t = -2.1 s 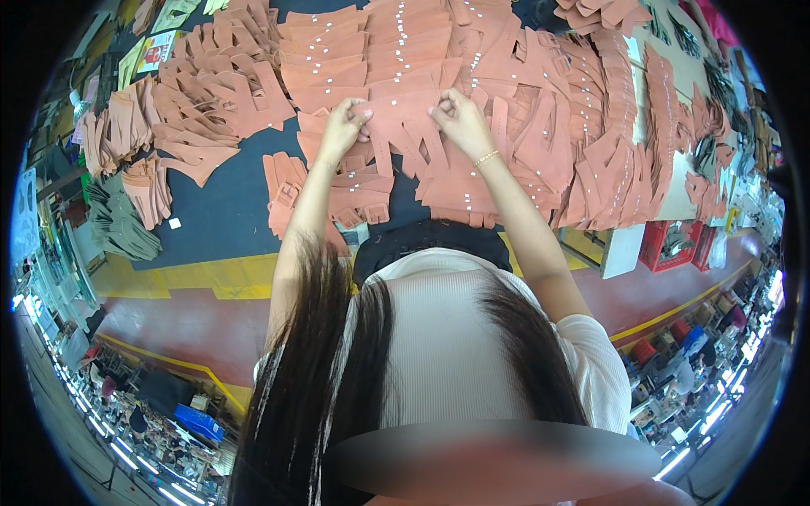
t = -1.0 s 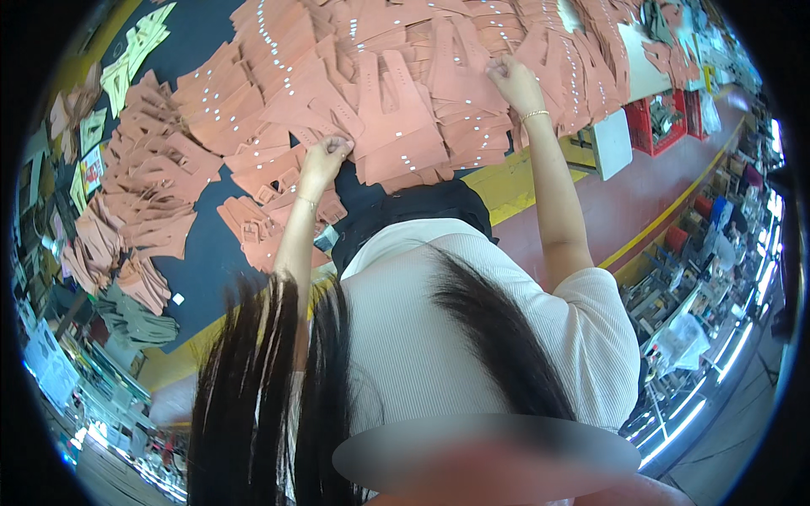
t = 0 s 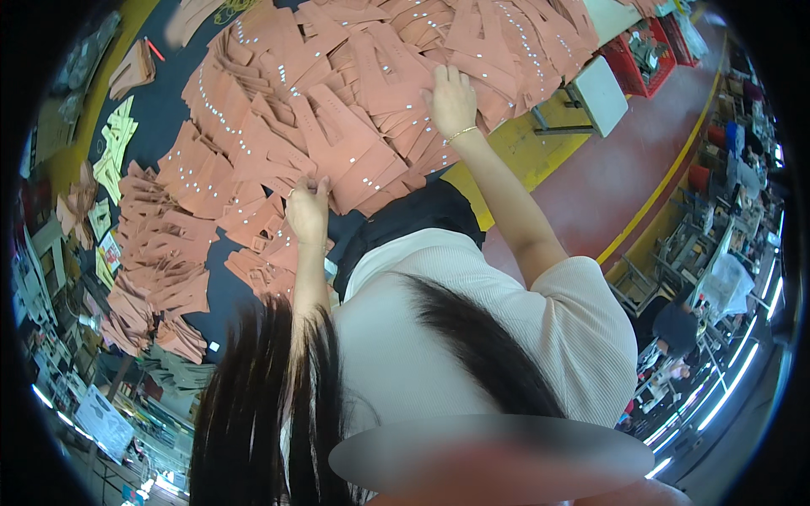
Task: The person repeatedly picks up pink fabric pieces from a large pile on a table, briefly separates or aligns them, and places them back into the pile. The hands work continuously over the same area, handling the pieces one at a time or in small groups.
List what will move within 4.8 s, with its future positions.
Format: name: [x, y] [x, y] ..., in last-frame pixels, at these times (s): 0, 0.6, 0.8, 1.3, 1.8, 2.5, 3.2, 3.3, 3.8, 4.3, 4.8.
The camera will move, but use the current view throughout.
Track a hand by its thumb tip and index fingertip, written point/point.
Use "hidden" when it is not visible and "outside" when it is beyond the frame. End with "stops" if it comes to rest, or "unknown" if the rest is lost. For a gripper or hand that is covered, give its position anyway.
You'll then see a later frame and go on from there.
pink slotted fabric piece: [481, 44] [481, 44] [481, 44] [481, 44] [481, 44] [471, 28] [392, 58] [427, 21] [462, 18] [451, 19] [451, 19]
left hand: [325, 180]/[313, 190] [323, 170]/[323, 168] [326, 168]/[321, 161] [325, 168]/[321, 162] [327, 169]/[323, 162] [328, 168]/[324, 160] [328, 167]/[326, 159] [328, 168]/[325, 159] [328, 167]/[324, 159] [329, 166]/[327, 158] [326, 159]/[325, 150]
right hand: [426, 91]/[438, 77] [423, 91]/[436, 79] [428, 77]/[435, 70] [494, 34]/[504, 30] [416, 84]/[432, 71] [487, 20]/[498, 12] [430, 43]/[433, 32] [457, 14]/[460, 7] [444, 42]/[450, 36] [417, 81]/[426, 59] [414, 51]/[414, 41]

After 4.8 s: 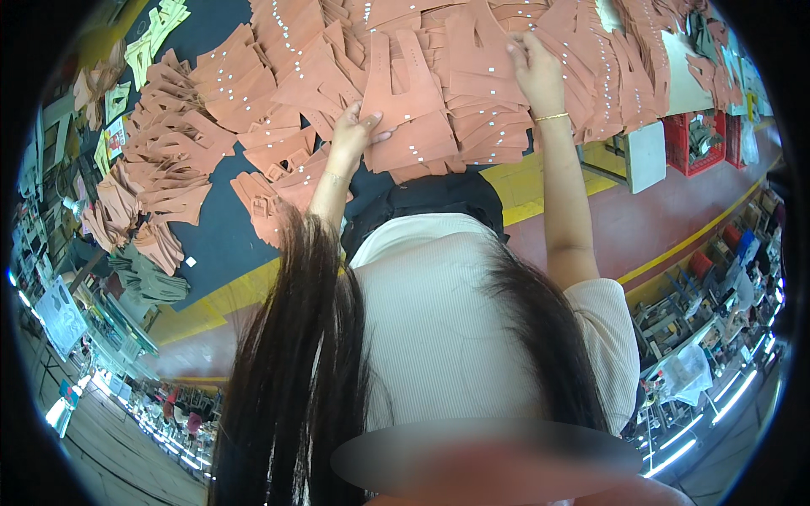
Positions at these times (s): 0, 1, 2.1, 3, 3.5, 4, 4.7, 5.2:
pink slotted fabric piece: [402, 91] [400, 88] [396, 89] [398, 88] [370, 100] [335, 96] [328, 86] [328, 89]
left hand: [379, 112]/[379, 101] [376, 114]/[374, 103] [372, 118]/[387, 112] [397, 117]/[402, 110] [365, 122]/[358, 118] [315, 90]/[314, 86] [307, 83]/[293, 74] [312, 84]/[297, 71]
right hand: [511, 46]/[514, 36] [521, 62]/[530, 49] [429, 84]/[430, 72] [429, 82]/[429, 70] [448, 70]/[450, 62] [454, 81]/[455, 71] [455, 97]/[457, 89] [454, 103]/[454, 93]

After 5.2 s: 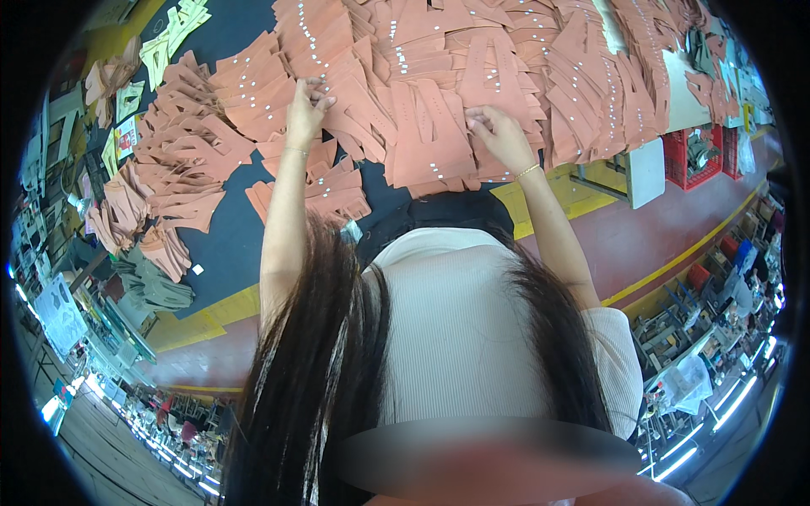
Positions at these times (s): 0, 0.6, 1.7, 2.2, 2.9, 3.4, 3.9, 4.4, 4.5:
pink slotted fabric piece: [573, 52] [573, 52] [573, 52] [573, 52] [577, 64] [575, 68] [594, 51] [414, 111] [420, 131]
left hand: [334, 97]/[319, 83] [327, 101]/[316, 73] [407, 168]/[390, 152] [401, 166]/[390, 163] [390, 166]/[382, 161] [398, 166]/[382, 162] [397, 163]/[394, 166] [402, 172]/[407, 172] [407, 173]/[413, 169]
right hand: [472, 123]/[472, 113] [473, 125]/[472, 115] [516, 109]/[523, 97] [571, 86]/[579, 80] [594, 93]/[602, 93] [580, 97]/[594, 101] [637, 70]/[646, 76] [467, 121]/[459, 98] [458, 136]/[453, 114]

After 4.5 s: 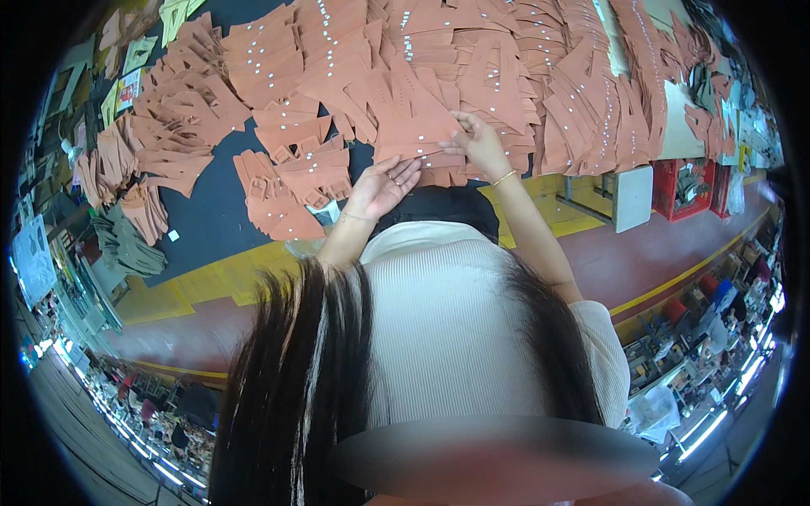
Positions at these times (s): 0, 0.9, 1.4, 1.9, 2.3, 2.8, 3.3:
pink slotted fabric piece: [415, 119] [414, 125] [416, 125] [391, 129] [354, 110] [352, 91] [353, 93]
left hand: [396, 158]/[403, 156] [394, 153]/[402, 149] [401, 154]/[404, 147] [359, 150]/[359, 140] [338, 97]/[345, 79] [344, 80]/[343, 54] [343, 78]/[343, 58]
right hand: [452, 128]/[450, 107] [458, 148]/[450, 123] [460, 143]/[451, 119] [450, 155]/[456, 135] [464, 134]/[466, 119] [463, 136]/[464, 126] [464, 139]/[466, 129]

